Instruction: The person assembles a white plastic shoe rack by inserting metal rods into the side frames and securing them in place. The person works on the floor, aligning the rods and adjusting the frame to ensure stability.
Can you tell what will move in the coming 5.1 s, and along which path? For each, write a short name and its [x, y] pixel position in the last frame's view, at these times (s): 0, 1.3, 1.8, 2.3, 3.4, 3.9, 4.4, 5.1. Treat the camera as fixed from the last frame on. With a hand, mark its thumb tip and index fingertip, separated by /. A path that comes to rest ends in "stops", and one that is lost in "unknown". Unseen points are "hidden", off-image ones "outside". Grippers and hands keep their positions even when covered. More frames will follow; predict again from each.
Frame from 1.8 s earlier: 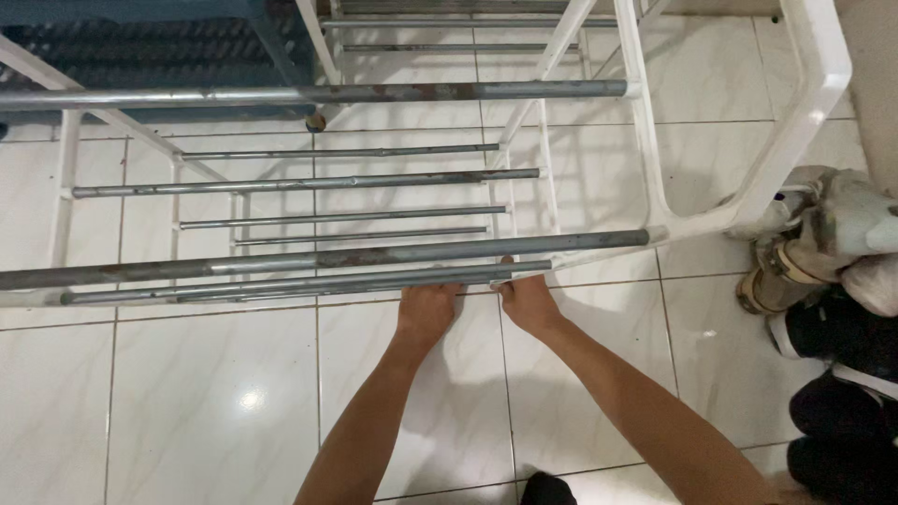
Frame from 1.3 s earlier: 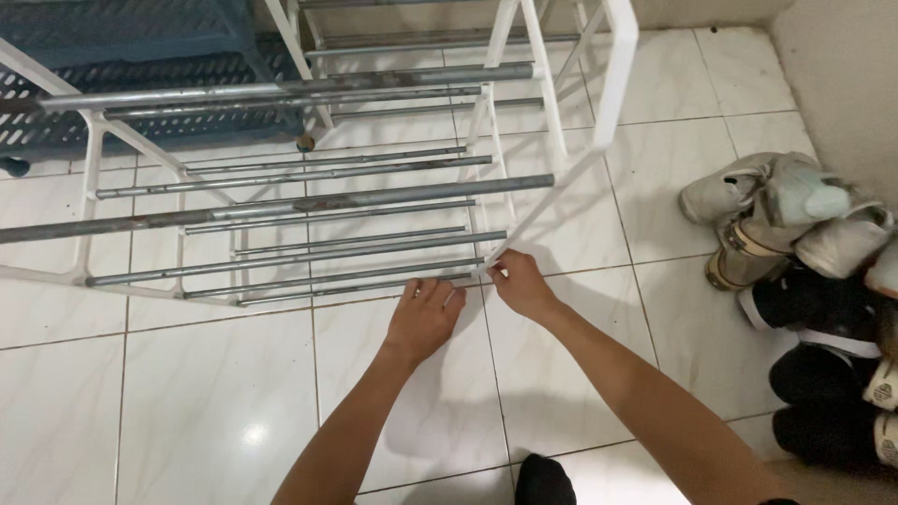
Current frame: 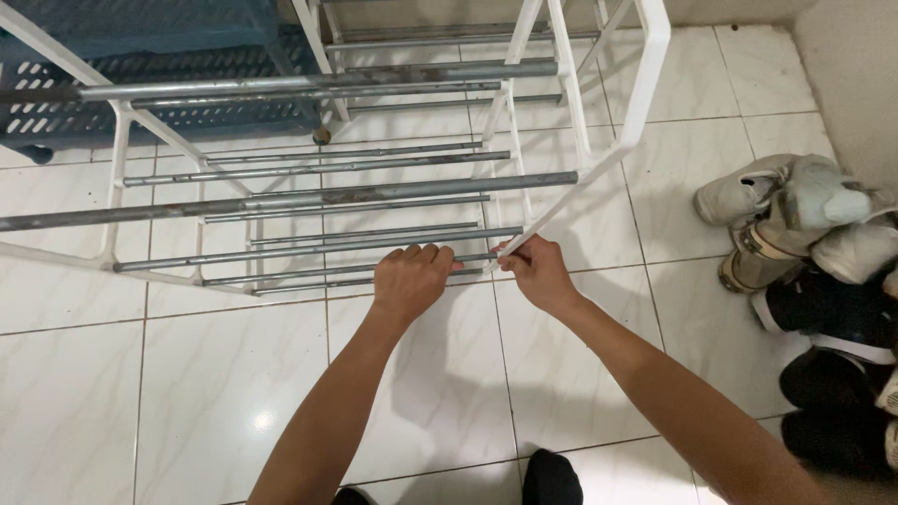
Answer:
white shoe rack with metal rods: [334, 194] [311, 156] [311, 155] [315, 151] [303, 151] [299, 142] [302, 151] [310, 161]
left hand: [460, 257]/[435, 269] [446, 228]/[419, 234] [446, 225]/[415, 232] [449, 226]/[414, 229] [449, 156]/[419, 172] [452, 167]/[411, 172] [461, 192]/[420, 195] [419, 104]/[392, 121]
right hand: [505, 257]/[503, 251] [517, 211]/[511, 206] [517, 208]/[510, 201] [514, 207]/[507, 201] [571, 32]/[570, 48] [539, 57]/[530, 54] [544, 65]/[530, 82] [558, 56]/[536, 68]

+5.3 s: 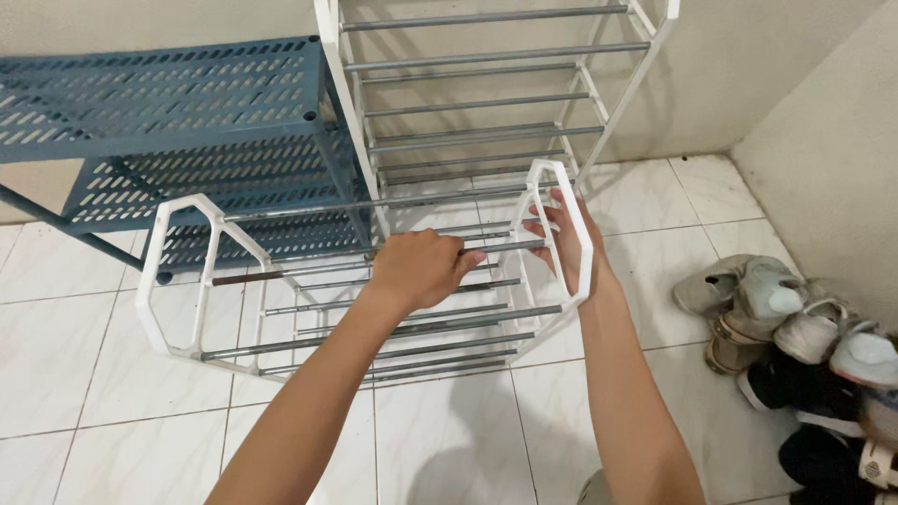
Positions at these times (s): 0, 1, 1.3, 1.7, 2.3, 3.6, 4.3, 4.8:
left hand: [481, 256]/[450, 267] [485, 260]/[456, 259] [524, 318]/[512, 320] [477, 303]/[469, 282] [481, 288]/[463, 290] [490, 339]/[485, 319] [490, 308]/[472, 310] [501, 307]/[481, 312]
right hand: [566, 196]/[549, 193] [564, 195]/[540, 188] [563, 240]/[546, 242] [533, 266]/[536, 272] [533, 266]/[534, 286] [534, 288]/[533, 287] [527, 291]/[535, 299] [528, 293]/[534, 303]

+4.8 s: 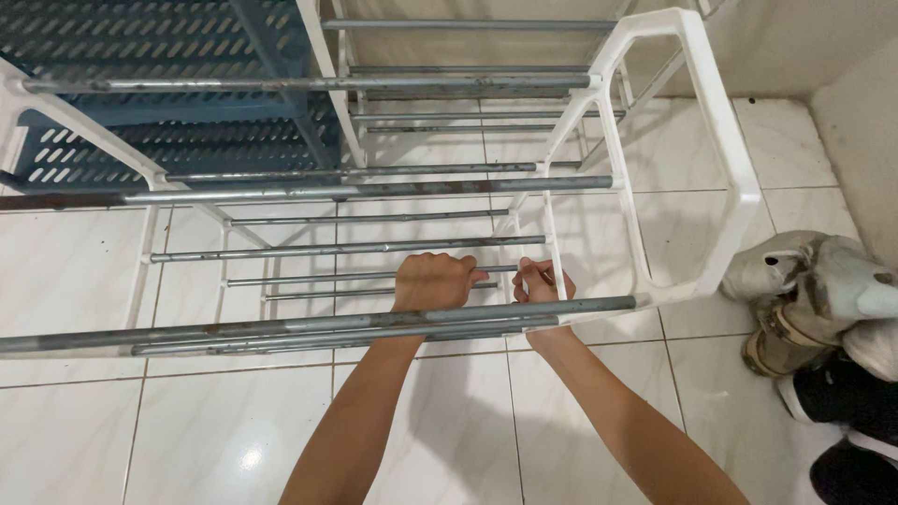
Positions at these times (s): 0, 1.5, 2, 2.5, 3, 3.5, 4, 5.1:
white shoe rack with metal rods: [351, 255] [424, 226] [455, 253] [433, 291] [448, 264] [427, 259] [441, 260] [472, 243]
left hand: [487, 277]/[461, 279] [422, 325]/[426, 323] [432, 366]/[437, 326] [281, 386]/[283, 388] [301, 287]/[299, 273] [304, 291]/[304, 273] [307, 294]/[305, 272] [325, 312]/[322, 289]
right hand: [522, 260]/[528, 273] [553, 295]/[570, 283] [492, 365]/[506, 345] [381, 385]/[380, 354] [354, 293]/[359, 269] [361, 277]/[349, 274] [357, 274]/[359, 272] [378, 293]/[376, 287]

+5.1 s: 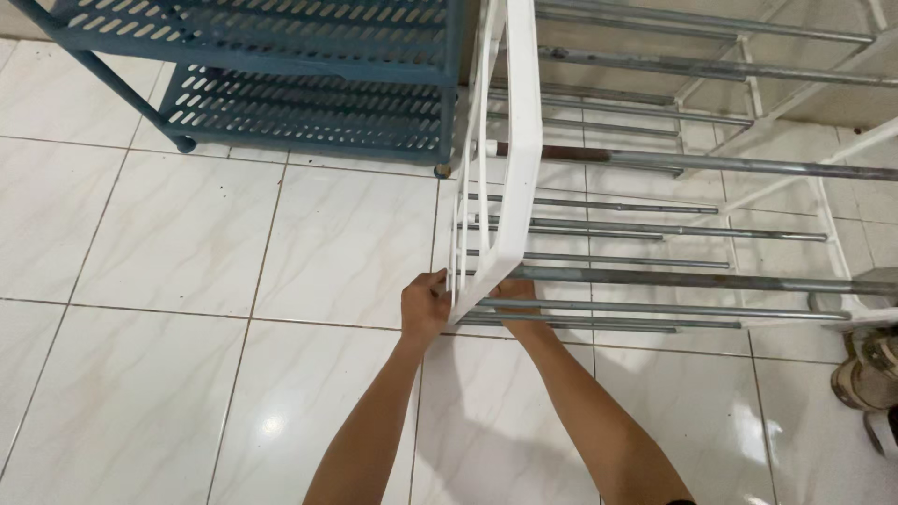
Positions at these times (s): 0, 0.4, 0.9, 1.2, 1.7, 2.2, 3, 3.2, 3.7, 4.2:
white shoe rack with metal rods: [638, 236] [641, 235] [638, 232] [671, 237] [671, 237] [672, 237] [674, 243] [681, 244] [748, 305] [748, 305]
left hand: [446, 293]/[443, 272] [448, 296]/[447, 275] [448, 292]/[442, 269] [445, 286]/[444, 266] [454, 240]/[463, 230] [482, 226]/[467, 199] [482, 235]/[479, 207] [483, 231]/[477, 202] [453, 210]/[458, 200] [444, 183]/[470, 178]
right hand: [490, 282]/[487, 276] [485, 289]/[482, 279] [501, 304]/[499, 285] [531, 350]/[529, 317] [529, 339]/[527, 332] [529, 242]/[535, 223] [521, 225]/[532, 230] [527, 223]/[537, 222] [572, 338]/[560, 288] [612, 224]/[609, 206]

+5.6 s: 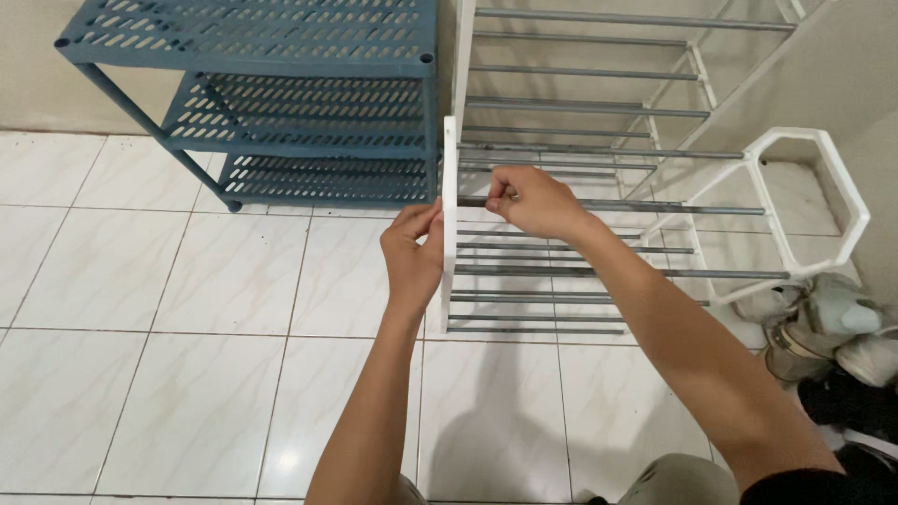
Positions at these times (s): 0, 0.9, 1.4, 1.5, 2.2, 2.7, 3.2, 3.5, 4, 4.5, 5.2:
white shoe rack with metal rods: [578, 247] [573, 247] [581, 262] [566, 263] [567, 280] [603, 295] [592, 285] [592, 282] [585, 257] [614, 250] [621, 250]
left hand: [442, 214]/[448, 201] [442, 221]/[444, 205] [430, 213]/[428, 205] [414, 209]/[389, 196] [549, 278]/[536, 278] [565, 263]/[536, 240] [537, 246]/[526, 214] [542, 255]/[533, 223] [416, 196]/[429, 192] [447, 223]/[467, 211] [482, 244]/[481, 229]
right hand: [491, 206]/[501, 205] [498, 205]/[502, 207] [533, 219]/[529, 198] [576, 221]/[573, 204] [617, 241]/[615, 239] [644, 260]/[615, 211] [614, 253]/[588, 252] [627, 260]/[613, 253] [615, 239]/[608, 235] [623, 207]/[616, 202] [571, 231]/[575, 226]

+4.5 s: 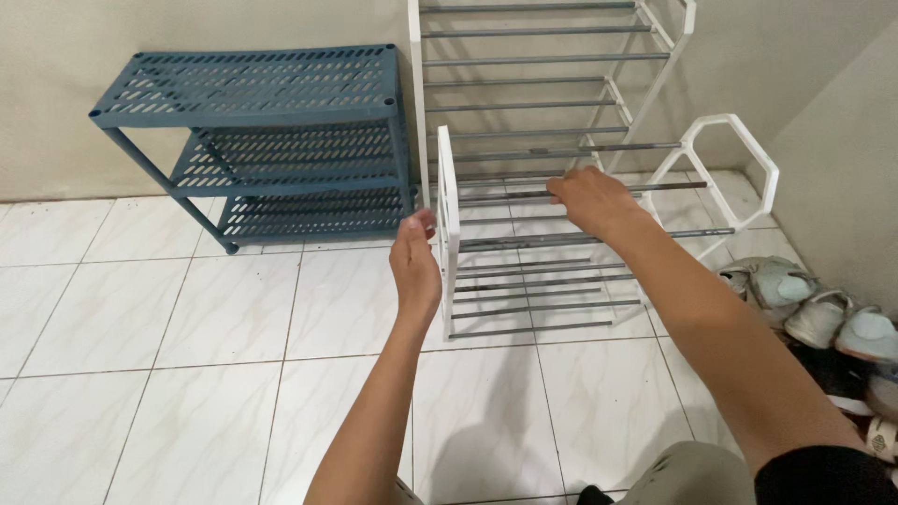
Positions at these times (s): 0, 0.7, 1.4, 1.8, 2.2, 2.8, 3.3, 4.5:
white shoe rack with metal rods: [564, 238] [558, 229] [550, 219] [552, 220] [553, 229] stops
left hand: [413, 219]/[431, 212] [446, 238]/[443, 226] [442, 236]/[443, 236] [440, 235]/[440, 235] [434, 262]/[432, 260] [440, 277]/[437, 282] [439, 278]/[436, 282] [433, 320]/[427, 305]
right hand: [564, 201]/[558, 198] [517, 219]/[520, 215] [505, 225]/[509, 228] [503, 232]/[508, 231] [510, 267]/[505, 265] [502, 270]/[506, 273] [509, 269]/[504, 273] [504, 307]/[505, 293]

